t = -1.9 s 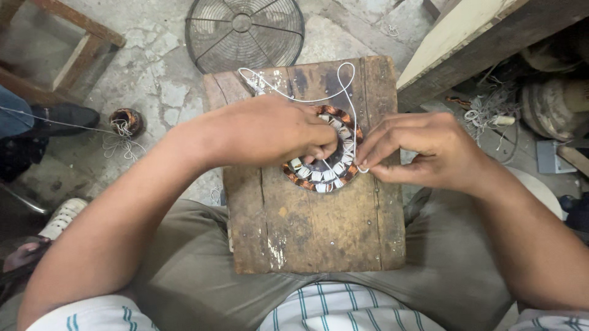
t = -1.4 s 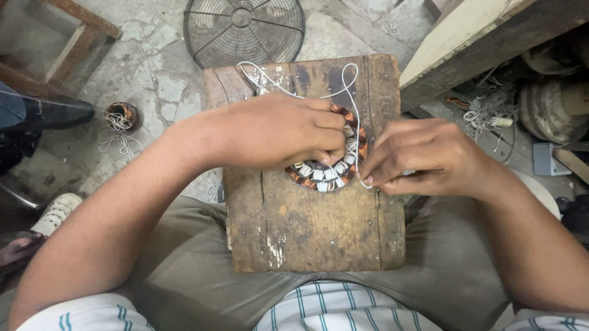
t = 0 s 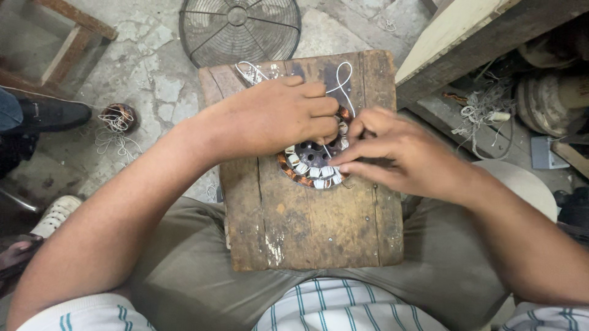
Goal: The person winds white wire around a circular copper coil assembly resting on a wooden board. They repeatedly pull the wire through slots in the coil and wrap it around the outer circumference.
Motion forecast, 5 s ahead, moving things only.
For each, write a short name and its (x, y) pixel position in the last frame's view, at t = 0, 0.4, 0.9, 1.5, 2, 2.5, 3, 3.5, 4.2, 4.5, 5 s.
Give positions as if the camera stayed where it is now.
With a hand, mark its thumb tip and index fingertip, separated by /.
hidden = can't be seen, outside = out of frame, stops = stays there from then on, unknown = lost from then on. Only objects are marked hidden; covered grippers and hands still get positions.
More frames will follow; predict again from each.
white wire: (344, 92) (347, 95) (340, 186) (371, 172) (328, 144) (338, 173) (339, 175) (334, 165) (333, 160) (344, 188) (353, 210)
left hand: (313, 142)/(318, 137) (306, 134)/(318, 136) (309, 130)/(323, 130) (307, 121)/(321, 119) (279, 48)/(288, 49) outside outside outside (267, 14)/outside (286, 50)/(289, 24) (357, 330)/(371, 323)
right hand: (347, 180)/(336, 169) (354, 195)/(367, 181) (379, 231)/(390, 231) (463, 120)/(468, 107) (364, 213)/(360, 209) (375, 221)/(384, 205) (385, 328)/(393, 321) (360, 194)/(342, 193) (371, 198)/(348, 196) (400, 277)/(396, 282) (365, 210)/(344, 195)

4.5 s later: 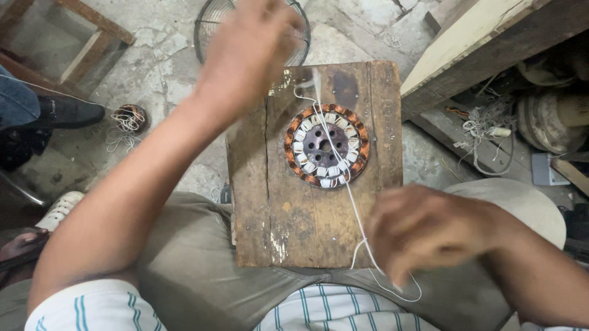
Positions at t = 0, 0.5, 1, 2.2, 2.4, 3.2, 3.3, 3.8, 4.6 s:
white wire: (349, 188) (357, 211) (366, 129) (373, 230) (367, 226) (370, 229) (367, 229) (370, 227) (379, 225)
left hand: (297, 56)/(302, 31) (358, 327)/(372, 320) (333, 34)/(346, 63) (338, 183)/(343, 162) (342, 184)/(341, 162) (400, 278)/(403, 256) (400, 279)/(399, 258) (431, 297)/(435, 292) (390, 120)/(410, 129)
right hand: (402, 276)/(397, 282) (368, 212)/(348, 197) outside/(411, 305) (364, 189)/(356, 175) (387, 207)/(384, 193) (420, 209)/(417, 202) (417, 206)/(414, 197) (435, 174)/(431, 167) (436, 156)/(415, 168)

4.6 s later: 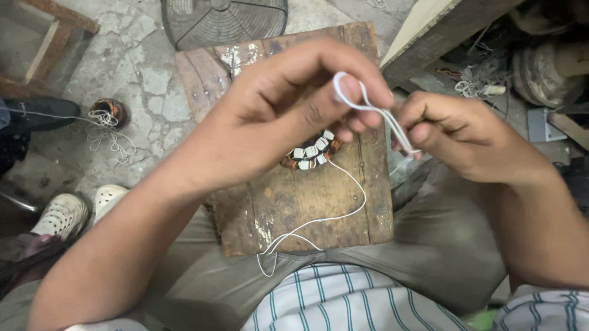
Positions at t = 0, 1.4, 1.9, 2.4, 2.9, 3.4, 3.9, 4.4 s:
white wire: (354, 211) (349, 213) (353, 211) (351, 212) (353, 212) (350, 177) (338, 169) (352, 195)
left hand: (346, 99)/(373, 107) (387, 167)/(386, 146) (350, 121)/(391, 100) (360, 138)/(405, 107) (315, 103)/(340, 95) (382, 299)/(384, 286) (372, 302)/(364, 288) (400, 306)/(397, 280)
right hand: (417, 129)/(398, 142) (376, 161)/(384, 125) (391, 145)/(385, 143) (385, 178)/(379, 175) (415, 186)/(428, 201) (356, 187)/(341, 165) (373, 239)/(330, 220) (363, 205)/(346, 195)

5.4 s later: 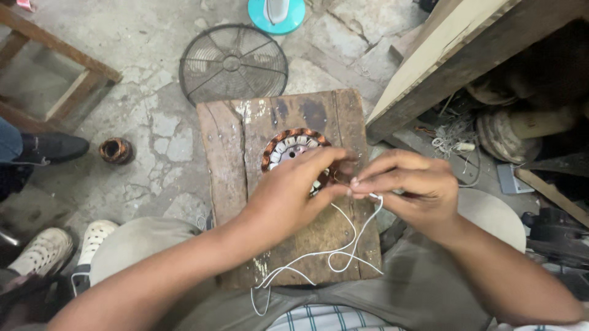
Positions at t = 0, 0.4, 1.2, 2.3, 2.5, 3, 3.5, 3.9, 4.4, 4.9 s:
white wire: (353, 241) (348, 245) (344, 241) (347, 227) (346, 227) (351, 231) (342, 242) (341, 241) stops
left hand: (346, 192)/(344, 159) (343, 174)/(353, 173) (327, 211)/(317, 206) (332, 274)/(328, 268) (334, 271)/(324, 258) (319, 227)/(318, 222) (310, 239)/(322, 234) (307, 236)/(319, 233) stops
right hand: (361, 190)/(357, 184) (373, 168)/(374, 156) (384, 156)/(383, 152) (351, 188)/(339, 182) (351, 190)/(338, 186) (352, 195)/(339, 190) (349, 204)/(338, 197) (347, 193)/(337, 194) (338, 190)/(334, 181) (332, 193)/(340, 184)

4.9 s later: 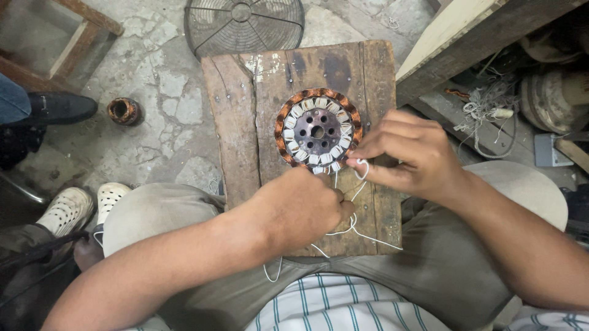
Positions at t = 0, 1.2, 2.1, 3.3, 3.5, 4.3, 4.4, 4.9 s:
white wire: (354, 219) (353, 223) (353, 223) (343, 217) stops
left hand: (323, 214)/(331, 210) (325, 214)/(343, 212) (327, 215)/(337, 214) (313, 213)/(308, 196) (344, 164)/(333, 137) (335, 163)/(335, 151) (335, 164)/(335, 152) (335, 166)/(335, 157)
right hand: (352, 167)/(361, 158) (360, 159)/(362, 153) (367, 157)/(375, 158) (354, 153)/(349, 145) (357, 157)/(351, 148) (349, 184)/(354, 174) (347, 182)/(354, 175) (343, 185)/(352, 177)

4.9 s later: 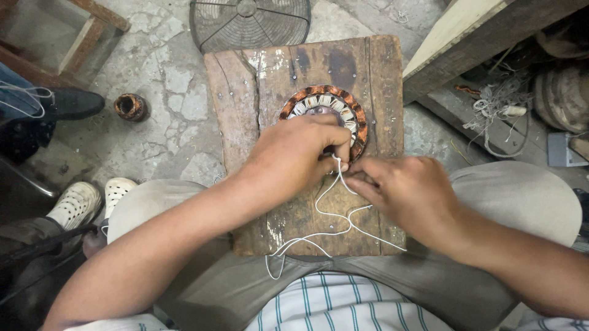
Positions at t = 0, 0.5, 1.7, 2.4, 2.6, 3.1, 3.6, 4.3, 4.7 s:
white wire: (348, 217) (346, 217) (336, 214) (336, 217) (336, 216) (365, 214) (372, 210) (369, 222) (364, 197)
left hand: (339, 166)/(339, 157) (336, 162)/(338, 155) (346, 165)/(344, 149) (341, 174)/(347, 165) (348, 172)/(348, 160) (338, 182)/(347, 163) (335, 176)/(354, 160) (346, 211)/(353, 204) (343, 195)/(347, 185)
right hand: (347, 186)/(356, 177) (347, 180)/(365, 179) (415, 144)/(426, 131) (371, 183)/(368, 172) (361, 186)/(359, 171) (409, 262)/(406, 255) (416, 245)/(414, 219) (452, 183)/(453, 183) (418, 144)/(423, 129)

